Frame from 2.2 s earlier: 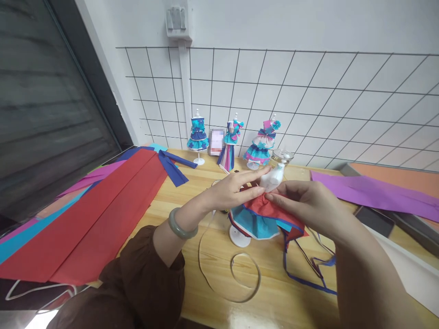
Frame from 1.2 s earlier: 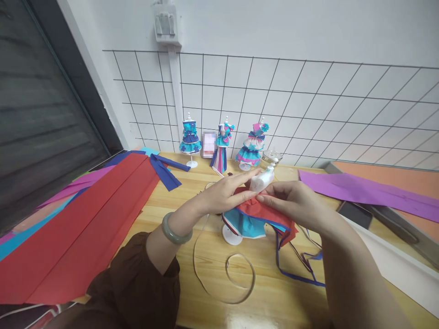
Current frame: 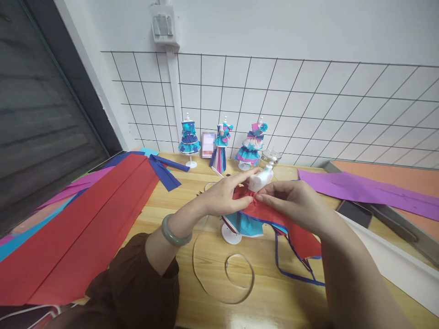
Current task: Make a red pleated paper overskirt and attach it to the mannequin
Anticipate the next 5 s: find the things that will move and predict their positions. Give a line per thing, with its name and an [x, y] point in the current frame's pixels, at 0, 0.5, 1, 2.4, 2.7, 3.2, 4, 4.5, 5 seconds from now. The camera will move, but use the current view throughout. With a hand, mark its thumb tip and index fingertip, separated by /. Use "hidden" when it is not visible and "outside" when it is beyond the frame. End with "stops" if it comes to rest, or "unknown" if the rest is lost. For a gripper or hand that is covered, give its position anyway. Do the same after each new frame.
small white mannequin with red and turquoise skirts: [248, 204] [248, 204] [239, 198] [232, 197] [237, 199] [237, 203] stops
red paper strip with blue trim: [278, 219] [268, 212] [257, 192] [238, 185] [248, 197] [260, 211] [265, 216] [264, 215] [262, 210]
left hand: [250, 200]/[264, 168] [254, 198]/[265, 169] [247, 181]/[247, 162] [236, 173]/[230, 159] [243, 182]/[241, 154] [244, 191]/[253, 172] [246, 194]/[254, 179] [245, 194]/[255, 186] [246, 193]/[254, 184]
right hand: [258, 197]/[257, 205] [258, 194]/[260, 204] [259, 192]/[256, 184] [250, 199]/[239, 197] [259, 181]/[254, 179] [252, 199]/[253, 202] [251, 195]/[253, 203] [252, 196]/[247, 198] [251, 192]/[252, 197]

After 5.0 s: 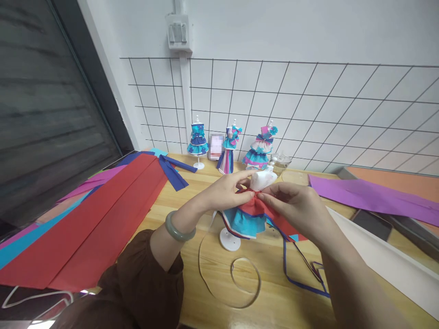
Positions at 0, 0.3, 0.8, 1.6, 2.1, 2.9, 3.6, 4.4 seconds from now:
small white mannequin with red and turquoise skirts: [248, 207] [248, 208] [248, 207] [241, 206] [240, 206] [248, 200] [221, 215] [139, 192]
red paper strip with blue trim: [271, 214] [273, 215] [273, 216] [255, 194] [247, 188] [258, 196] [238, 211] [154, 186]
left hand: [254, 196]/[263, 187] [256, 197]/[265, 186] [259, 194]/[262, 188] [243, 181]/[245, 176] [243, 178]/[240, 178] [252, 184]/[253, 175] [209, 203]/[207, 189] [124, 178]/[116, 168]
right hand: [260, 195]/[261, 201] [259, 194]/[265, 202] [259, 194]/[262, 200] [255, 200]/[247, 197] [253, 202]/[246, 199] [355, 258]/[353, 255] [299, 229]/[293, 229] [222, 205]/[219, 206]

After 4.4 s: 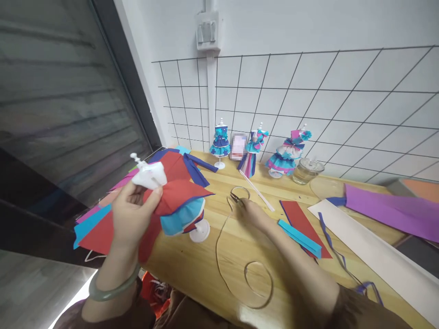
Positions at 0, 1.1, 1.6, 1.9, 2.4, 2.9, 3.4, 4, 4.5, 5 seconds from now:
small white mannequin with red and turquoise skirts: [173, 199] [248, 201] [245, 202] [247, 204] [249, 205] stops
red paper strip with blue trim: [184, 194] [255, 187] [253, 188] [255, 192] [259, 194] stops
black and yellow thread snips: [237, 199] [292, 235] [274, 221] [275, 220] [275, 218] [275, 217] [275, 216] [275, 214] stops
left hand: [162, 187]/[156, 178] [249, 179]/[248, 174] [247, 180]/[244, 178] [249, 181]/[248, 179] [253, 182]/[253, 179] [253, 182]/[254, 179] [255, 183]/[258, 178] stops
right hand: [242, 208]/[238, 209] [290, 217]/[277, 228] [271, 205]/[263, 220] [271, 203]/[262, 218] [272, 202]/[261, 217] [272, 203]/[263, 218] [273, 202]/[263, 217] [273, 200]/[263, 216] stops

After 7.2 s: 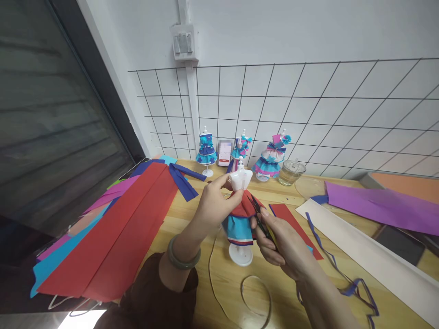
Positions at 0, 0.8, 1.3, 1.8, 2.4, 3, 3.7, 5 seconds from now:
small white mannequin with red and turquoise skirts: [240, 216] [242, 252] [238, 258] [239, 243] [248, 226] [247, 224] [249, 225] [257, 225]
red paper strip with blue trim: [251, 204] [262, 238] [268, 246] [282, 242] [296, 216] [274, 210] stops
black and yellow thread snips: [263, 220] [284, 225] [293, 229] [309, 227] [312, 206] [283, 202] [272, 196] [291, 198]
left hand: [240, 190]/[243, 184] [258, 223]/[261, 216] [256, 230]/[257, 224] [250, 217]/[253, 209] [249, 204]/[249, 195] [250, 202]/[253, 190] [253, 198]/[255, 194] [260, 204]/[251, 191]
right hand: [258, 206]/[251, 227] [265, 237]/[274, 235] [273, 236]/[289, 242] [289, 235]/[300, 240] [301, 211]/[305, 212] [263, 207]/[268, 204] [253, 203]/[261, 201] [288, 200]/[288, 196]

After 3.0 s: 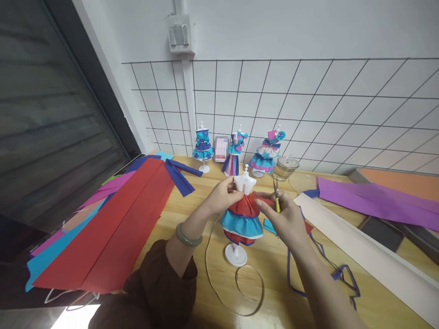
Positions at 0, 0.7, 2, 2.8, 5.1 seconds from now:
small white mannequin with red and turquoise skirts: [242, 217] [244, 217] [251, 217] [271, 229] hidden
black and yellow thread snips: [276, 196] [264, 191] [292, 199] hidden [294, 206]
left hand: [245, 195]/[248, 184] [247, 191]/[250, 188] [254, 197]/[246, 185] [263, 194]/[253, 181] [245, 231]/[238, 218]
right hand: [257, 200]/[262, 197] [248, 196]/[255, 195] [282, 195]/[281, 191] [277, 216]/[263, 208] unknown

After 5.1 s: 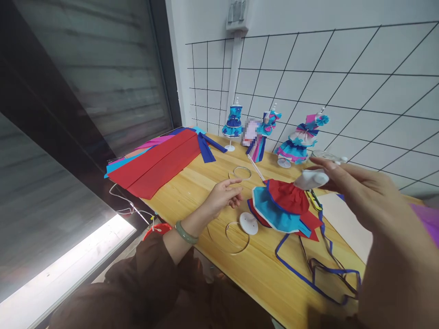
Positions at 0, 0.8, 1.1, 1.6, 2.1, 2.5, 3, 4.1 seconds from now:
small white mannequin with red and turquoise skirts: hidden [276, 194] [247, 162] [254, 158] [259, 160] [260, 162] [259, 158] [259, 158]
red paper strip with blue trim: [311, 219] [311, 219] [311, 219] [311, 219] [311, 219] [291, 194] [297, 163] [284, 133]
left hand: [244, 188]/[243, 181] [289, 184]/[302, 147] [255, 147]/[242, 124] [263, 149]/[251, 127] [273, 156]/[267, 140] [275, 156]/[268, 131] [273, 140]/[259, 112] [299, 154]/[296, 165]

